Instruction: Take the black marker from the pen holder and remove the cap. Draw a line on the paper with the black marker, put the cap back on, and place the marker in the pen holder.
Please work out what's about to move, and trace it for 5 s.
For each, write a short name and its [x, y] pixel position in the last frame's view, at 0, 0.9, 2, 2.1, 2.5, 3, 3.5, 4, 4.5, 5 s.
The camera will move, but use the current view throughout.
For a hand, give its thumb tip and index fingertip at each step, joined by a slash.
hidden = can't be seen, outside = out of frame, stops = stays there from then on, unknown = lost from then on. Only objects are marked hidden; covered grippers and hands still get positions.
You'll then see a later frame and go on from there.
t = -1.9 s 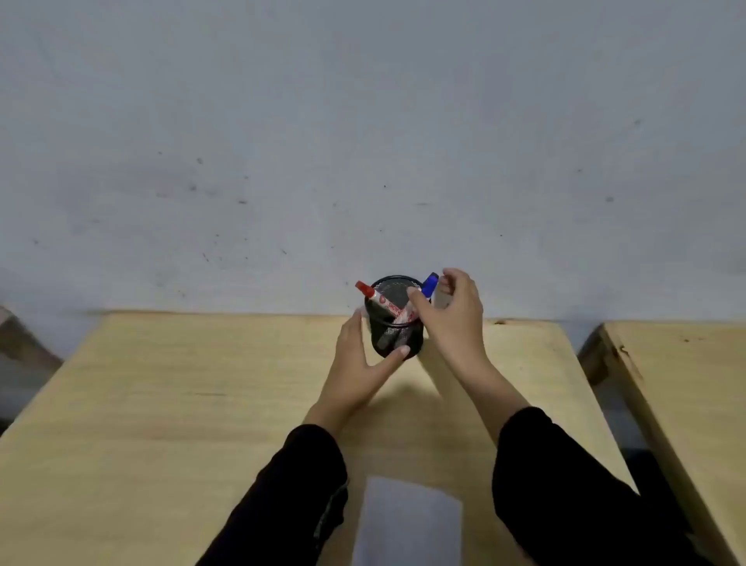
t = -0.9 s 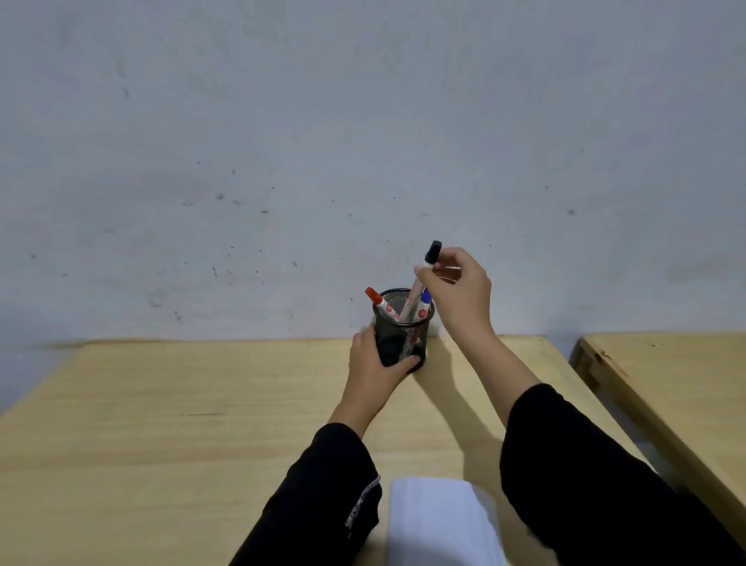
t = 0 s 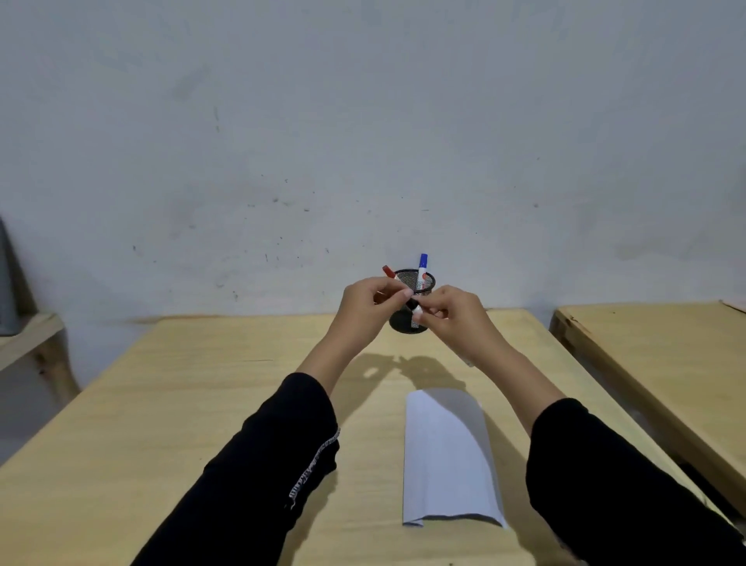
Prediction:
black marker: [431, 314] [460, 313] [459, 325] [461, 324] [465, 328] [457, 351] [447, 361] [441, 361] [464, 356] [482, 329]
black marker cap: [411, 303] [407, 306] [373, 366] stops
left hand: [407, 290]/[412, 293] [399, 302]/[404, 303] [372, 357]/[374, 359] [380, 357]/[375, 361] [376, 361]/[366, 349] [424, 441]/[422, 409] [427, 439]/[422, 405] [427, 436]/[423, 410] [427, 434]/[420, 403] [386, 360]/[379, 348]
right hand: [416, 312]/[405, 306] [419, 305]/[422, 302] [415, 331]/[422, 324] [418, 331]/[423, 324] [420, 334]/[426, 328] [419, 359]/[422, 364] [412, 375]/[422, 376] [412, 380]/[424, 380] [426, 352]/[438, 354] [446, 329]/[450, 325]

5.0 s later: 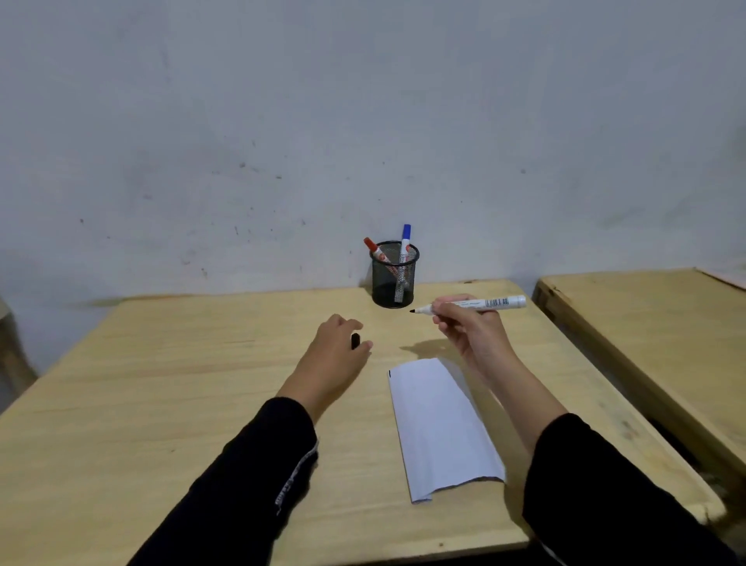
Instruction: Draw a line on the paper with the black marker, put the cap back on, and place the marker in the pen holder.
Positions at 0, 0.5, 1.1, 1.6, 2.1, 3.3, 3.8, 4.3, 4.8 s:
black marker: [470, 306] [477, 306] [475, 313] [474, 315] [408, 248] [417, 239] [405, 254] [402, 259] hidden
black marker cap: [356, 341] [391, 302] [411, 311] [414, 317] [379, 229] [425, 217] [414, 234] [415, 238] hidden
left hand: [370, 340]/[362, 327] [393, 301]/[393, 295] [410, 308]/[410, 304] [412, 309]/[413, 305] [377, 224]/[375, 217] [407, 286]/[389, 265] stops
right hand: [432, 307]/[437, 302] [439, 305]/[443, 299] [432, 317]/[437, 306] [428, 318]/[433, 305] [434, 274]/[432, 261] [408, 241]/[413, 238] [403, 252]/[408, 248] [403, 240]/[411, 235] [383, 245]/[382, 228]

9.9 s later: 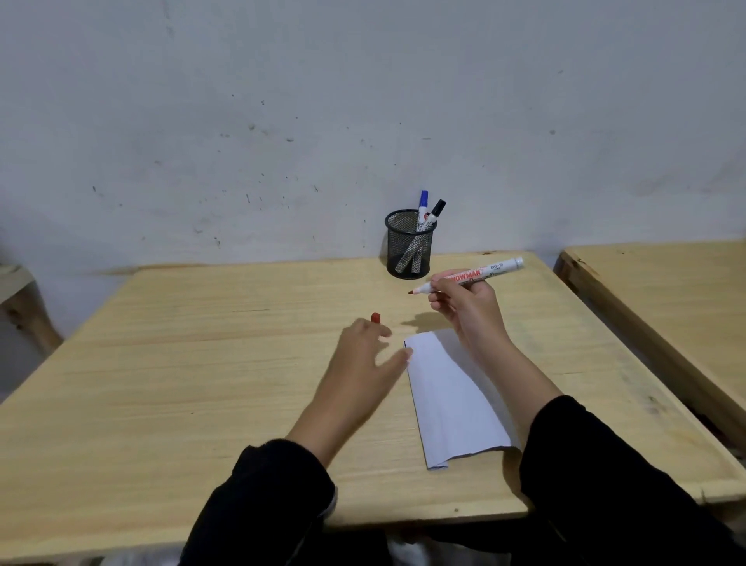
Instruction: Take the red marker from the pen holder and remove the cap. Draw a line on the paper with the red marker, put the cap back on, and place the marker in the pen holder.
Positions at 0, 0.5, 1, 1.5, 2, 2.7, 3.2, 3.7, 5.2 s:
red marker: [469, 277] [455, 304] [450, 302] [446, 303] [469, 295] [496, 273] [500, 267] [493, 270] [404, 220]
red marker cap: [375, 317] [375, 317] [375, 317] [375, 317] [375, 317] [406, 296] [433, 270] [438, 276] [403, 182]
left hand: [411, 347]/[396, 331] [428, 377]/[420, 355] [428, 375]/[419, 348] [429, 375]/[421, 350] [429, 371]/[422, 347] [406, 296]/[410, 297] [429, 270]/[435, 266] [432, 276]/[440, 272] [427, 256]/[405, 228]
right hand: [431, 281]/[430, 280] [421, 321]/[428, 316] [413, 321]/[421, 317] [416, 326]/[421, 323] [433, 296]/[436, 296] [460, 272]/[466, 271] [459, 263]/[465, 260] [446, 273]/[453, 269] [391, 213]/[396, 213]

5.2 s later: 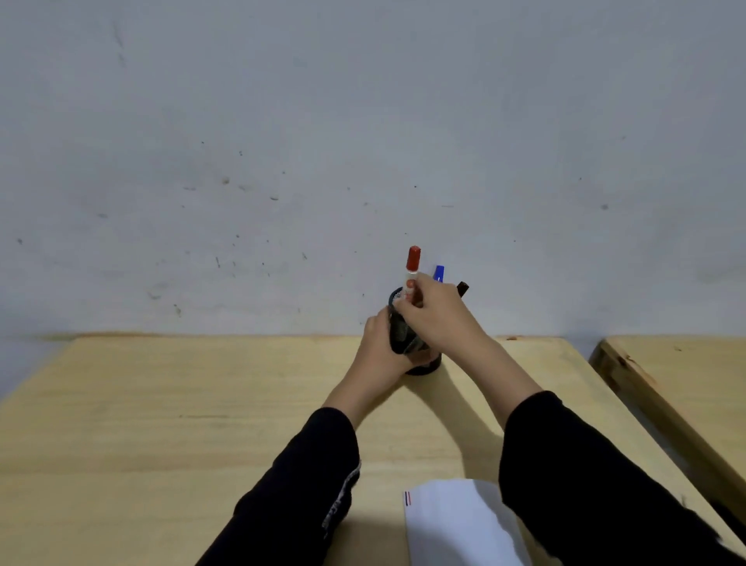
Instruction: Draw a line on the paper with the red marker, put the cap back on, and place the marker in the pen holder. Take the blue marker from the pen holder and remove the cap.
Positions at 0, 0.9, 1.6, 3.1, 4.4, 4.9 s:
red marker: [410, 289] [419, 315] stops
blue marker: [437, 279] [437, 279] [439, 297] [451, 385] [537, 407] [520, 414]
red marker cap: [414, 258] [446, 283] stops
blue marker cap: [438, 273] [438, 273] [455, 264] [381, 365] [361, 441] [379, 447]
left hand: [440, 353]/[412, 309] [433, 348]/[407, 307] [435, 348]/[414, 316] [383, 368]/[391, 362] [367, 449]/[367, 450] [384, 446]/[363, 416]
right hand: [396, 295]/[403, 296] [450, 276]/[463, 256] [439, 277]/[451, 268] [483, 440]/[477, 415] [487, 408]/[490, 402] [474, 420]/[474, 417]

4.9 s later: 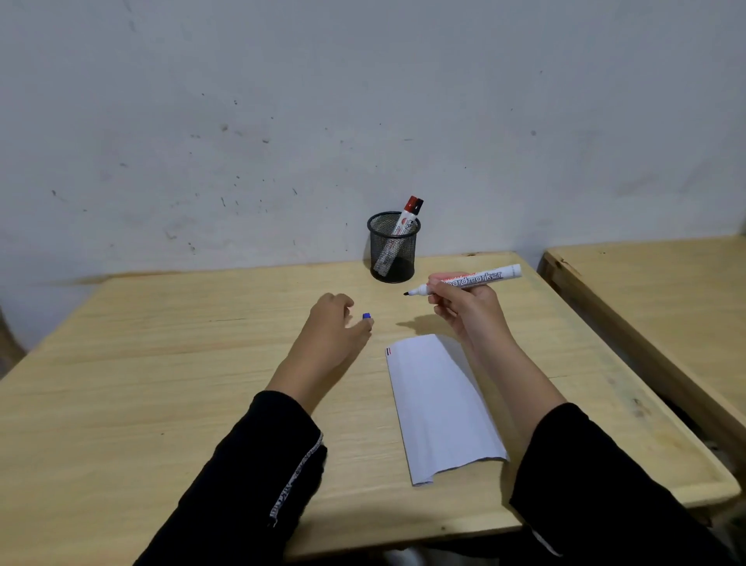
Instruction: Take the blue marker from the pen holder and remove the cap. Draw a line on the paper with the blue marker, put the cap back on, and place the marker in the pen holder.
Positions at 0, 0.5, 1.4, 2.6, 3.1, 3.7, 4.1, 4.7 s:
blue marker: [464, 281] [441, 314] [430, 316] [482, 261] [486, 253] [479, 257] [461, 252] [412, 238]
blue marker cap: [366, 317] [366, 317] [366, 317] [376, 311] [406, 268] [421, 265] [403, 252] [399, 200]
left hand: [369, 317]/[353, 304] [412, 387]/[400, 372] [410, 386]/[400, 361] [368, 300]/[379, 310] [393, 265]/[399, 261] [409, 263]/[413, 259] [394, 246]/[396, 243] [395, 181]/[398, 176]
right hand: [430, 283]/[429, 279] [411, 326]/[409, 325] [405, 329]/[402, 326] [446, 266]/[446, 266] [444, 254]/[446, 250] [443, 252]/[442, 252] [437, 245]/[431, 241] [412, 269]/[411, 259]

